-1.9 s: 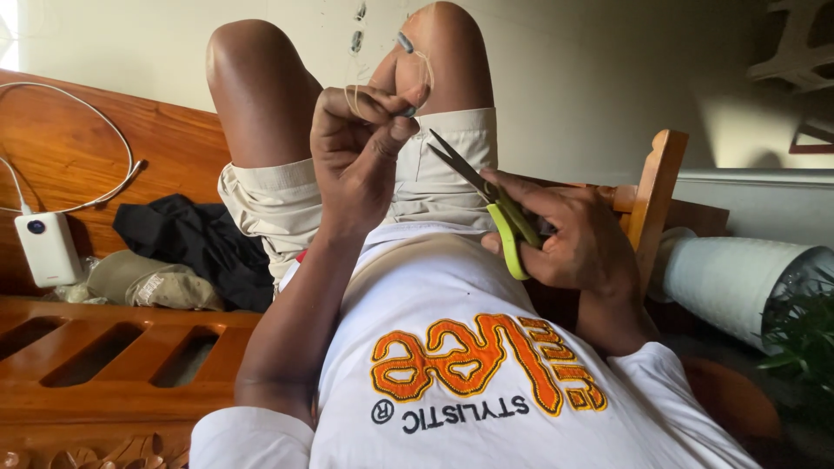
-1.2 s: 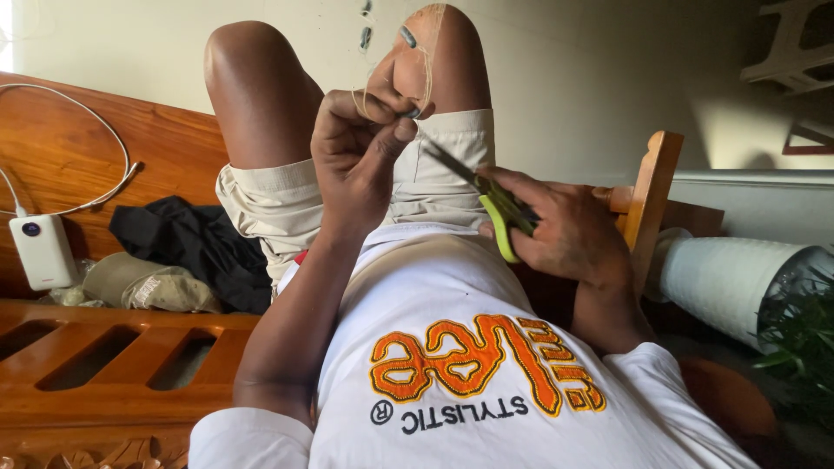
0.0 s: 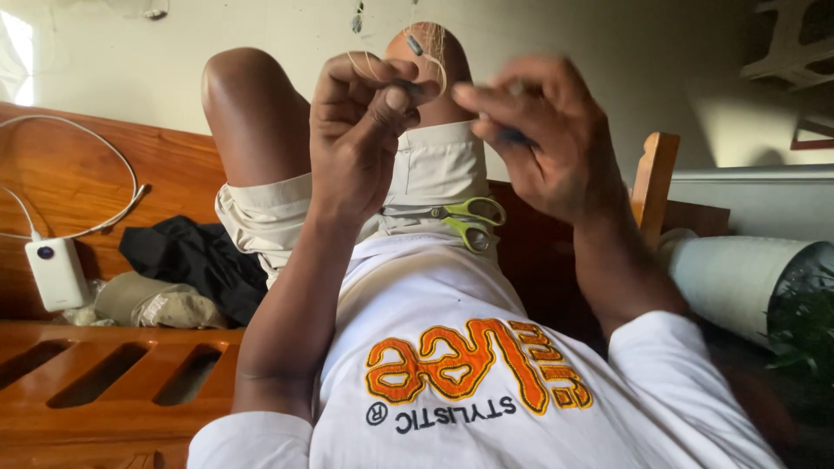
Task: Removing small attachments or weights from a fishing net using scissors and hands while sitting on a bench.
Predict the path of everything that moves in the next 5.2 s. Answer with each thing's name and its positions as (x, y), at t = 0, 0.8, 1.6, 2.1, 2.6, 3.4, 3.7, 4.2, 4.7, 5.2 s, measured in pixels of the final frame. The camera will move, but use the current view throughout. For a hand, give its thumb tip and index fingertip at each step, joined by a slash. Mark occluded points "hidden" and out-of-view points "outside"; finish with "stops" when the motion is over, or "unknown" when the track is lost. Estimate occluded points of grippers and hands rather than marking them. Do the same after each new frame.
green-handled scissors: (447, 215) (447, 215) (447, 215) (447, 215) (447, 215) (447, 215) (447, 215) (456, 211) (470, 212) (474, 196)
blue netting needle: (512, 134) (432, 68) (441, 65) (529, 30) (517, 74) (509, 102) (477, 174) hidden hidden hidden
fishing net with small weights: (420, 70) (384, 37) (393, 46) (406, 61) (430, 77) (430, 82) (414, 85) stops
left hand: (399, 95)/(385, 81) (387, 67)/(394, 46) (391, 65)/(397, 56) (370, 85)/(381, 80) (386, 98)/(393, 93) (395, 119)/(401, 117) (398, 120)/(393, 114) (385, 125)/(397, 117) (422, 119)/(399, 108) (403, 113)/(380, 112)
right hand: (480, 118)/(464, 89) (455, 60)/(411, 43) (437, 45)/(424, 47) (491, 12)/(463, 56) (461, 68)/(462, 85) (460, 96)/(460, 117) (464, 184)/(467, 183) (477, 239)/(473, 212) (485, 233)/(472, 195) (466, 229)/(461, 201)

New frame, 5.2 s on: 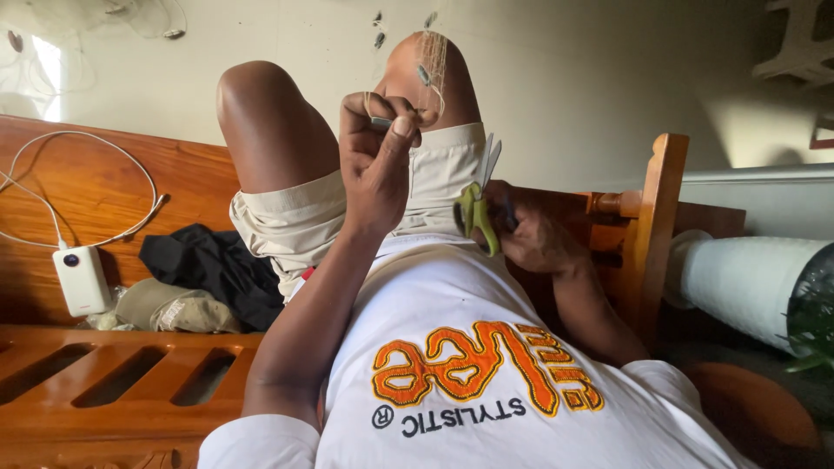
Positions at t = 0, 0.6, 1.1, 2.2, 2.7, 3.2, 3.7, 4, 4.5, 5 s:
green-handled scissors: (476, 197) (458, 202) (463, 203) (492, 151) (492, 147) (488, 155) (500, 148) (495, 142) (493, 139) (534, 37)
blue netting needle: hidden (507, 212) (521, 214) hidden hidden hidden hidden hidden hidden (545, 88)
fishing net with small weights: (420, 95) (410, 98) (408, 103) (422, 83) (431, 83) (434, 87) (433, 87) (428, 84) (433, 81) (452, 81)
left hand: (406, 119)/(384, 118) (362, 137)/(380, 115) (412, 141)/(391, 127) (378, 111)/(393, 108) (397, 122)/(412, 119) (408, 120)/(421, 115) (407, 117)/(417, 116) (402, 111)/(403, 122) (419, 119)/(421, 122) (417, 97)/(432, 109)
right hand: (471, 231)/(465, 204) (486, 235)/(450, 194) (493, 252)/(462, 208) (512, 179)/(512, 127) (518, 179)/(509, 123) (516, 180)/(499, 134) (502, 179)/(499, 129) (506, 164)/(512, 119) (520, 165)/(509, 117) (488, 83)/(494, 50)

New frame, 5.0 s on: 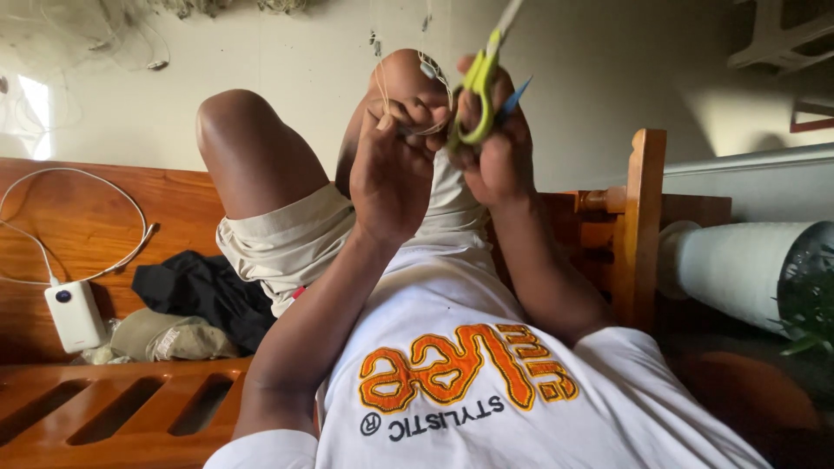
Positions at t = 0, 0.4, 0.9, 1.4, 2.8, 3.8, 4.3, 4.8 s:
green-handled scissors: (489, 59) (519, 34) (528, 63) (506, 66) (511, 83) (507, 84) stops
blue netting needle: (512, 100) (523, 74) (519, 99) (500, 103) (503, 123) stops
fishing net with small weights: (421, 100) (443, 98) (413, 86) (402, 97) (408, 94) (409, 103) stops
left hand: (388, 119)/(403, 129) (374, 50)/(394, 119) (337, 59)/(348, 45) (361, 87)/(357, 91) (404, 122)/(364, 99) (401, 130)/(321, 63) (397, 149)/(325, 80) (396, 149)/(323, 77)
right hand: (457, 99)/(460, 68) (463, 56)/(480, 43) (459, 82)/(485, 66) (440, 92)/(465, 75) (438, 115)/(469, 88) stops

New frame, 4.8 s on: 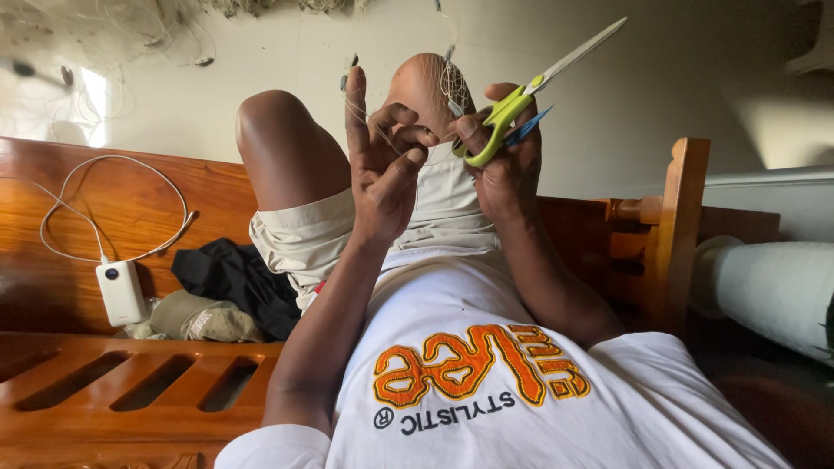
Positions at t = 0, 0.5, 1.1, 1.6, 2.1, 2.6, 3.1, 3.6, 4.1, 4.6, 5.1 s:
green-handled scissors: (530, 87) (532, 78) (481, 140) (481, 144) (482, 142) (474, 149) (476, 152) (471, 175) (465, 186) stops
blue netting needle: (525, 129) (533, 125) (527, 166) (533, 168) (533, 168) (527, 173) (528, 176) (527, 192) (514, 207) stops
fishing net with small weights: (434, 108) (406, 113) (398, 107) stops
left hand: (420, 153)/(354, 81) (417, 147)/(347, 76) (400, 132)/(332, 67) (403, 130)/(332, 65) (390, 136)/(341, 72) (397, 131)/(333, 71) (397, 124)/(329, 69) (397, 120)/(334, 68) (404, 128)/(317, 76) (402, 126)/(319, 73) (394, 122)/(327, 71)
right hand: (460, 123)/(491, 97) (470, 122)/(492, 89) (478, 183)/(482, 119) (489, 180)/(481, 122) (489, 183)/(484, 121) (486, 184)/(474, 126) (483, 192)/(478, 132) (480, 226)/(465, 170) (480, 225)/(453, 202) (473, 235)/(452, 203) (474, 235)/(451, 195)

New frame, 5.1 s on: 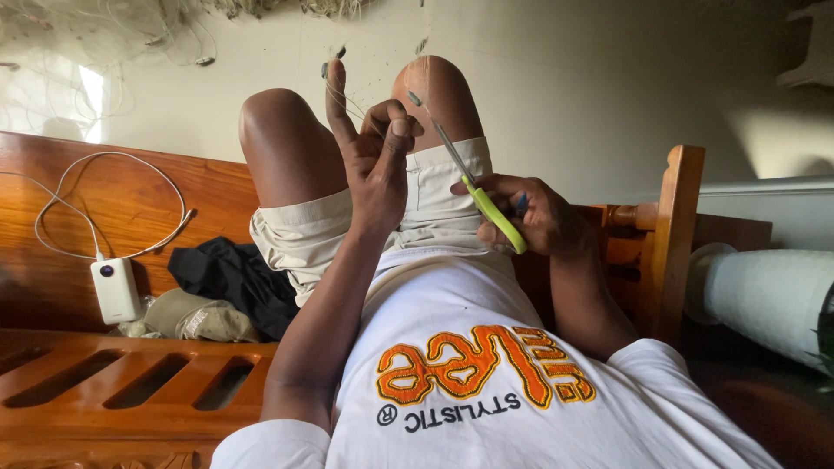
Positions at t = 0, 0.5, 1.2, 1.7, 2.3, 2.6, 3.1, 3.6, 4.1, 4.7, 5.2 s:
green-handled scissors: (470, 186) (465, 190) (461, 191) (459, 185) (476, 159) (509, 74) (511, 117) (493, 143) (494, 147) (494, 164) (498, 145)
blue netting needle: (520, 205) (514, 207) (513, 207) (510, 203) (520, 187) (524, 120) (543, 149) (541, 164) (541, 168) stops
fishing net with small weights: (400, 111) (403, 111) (404, 111) (404, 110) (409, 107) (436, 103) (421, 101) (411, 105) (412, 111) (418, 115) (422, 115)
left hand: (401, 120)/(335, 69) (402, 120)/(344, 73) (404, 123)/(353, 78) (403, 122)/(352, 78) (408, 120)/(355, 68) (412, 118)/(381, 64) (433, 122)/(353, 58) (424, 120)/(340, 63) (426, 127)/(348, 69) (427, 136)/(353, 71) (431, 134)/(359, 68)
right hand: (477, 235)/(455, 195) (508, 207)/(450, 197) (479, 225)/(447, 203) (469, 225)/(443, 197) (503, 205)/(463, 161) (478, 114)/(479, 87) (488, 159)/(498, 95) (521, 176)/(492, 123) (533, 177)/(494, 124) (497, 204)/(483, 146) (526, 174)/(498, 115)

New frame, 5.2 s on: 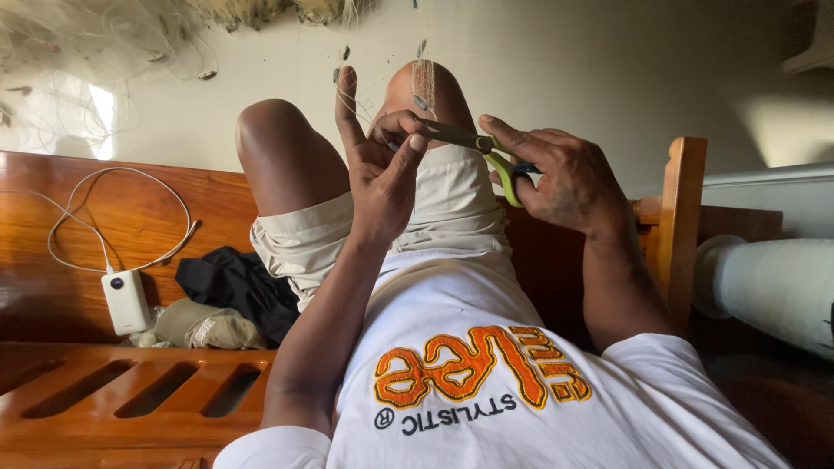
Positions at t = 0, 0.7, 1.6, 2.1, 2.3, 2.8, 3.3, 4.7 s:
green-handled scissors: (487, 146) (502, 97) (581, 60) (584, 52) (587, 49) (494, 129) (469, 146) (468, 146)
blue netting needle: (525, 168) (520, 140) (579, 104) (585, 100) (587, 98) (515, 151) hidden hidden
fishing net with small weights: (409, 120) (407, 112) (449, 101) (458, 114) (458, 114) (417, 105) (424, 105) (427, 103)
left hand: (418, 138)/(345, 77) (408, 139)/(353, 70) (370, 96)/(384, 83) (417, 127)/(401, 121) (414, 129)/(398, 123) (407, 132)/(392, 124) (411, 132)/(396, 125) (415, 131)/(402, 125)
right hand: (517, 174)/(485, 117) (470, 147)/(484, 103) (516, 91)/(544, 65) (518, 87)/(548, 57) (520, 87)/(549, 55) (469, 142)/(490, 88) (466, 165)/(464, 120) (457, 169)/(460, 121)

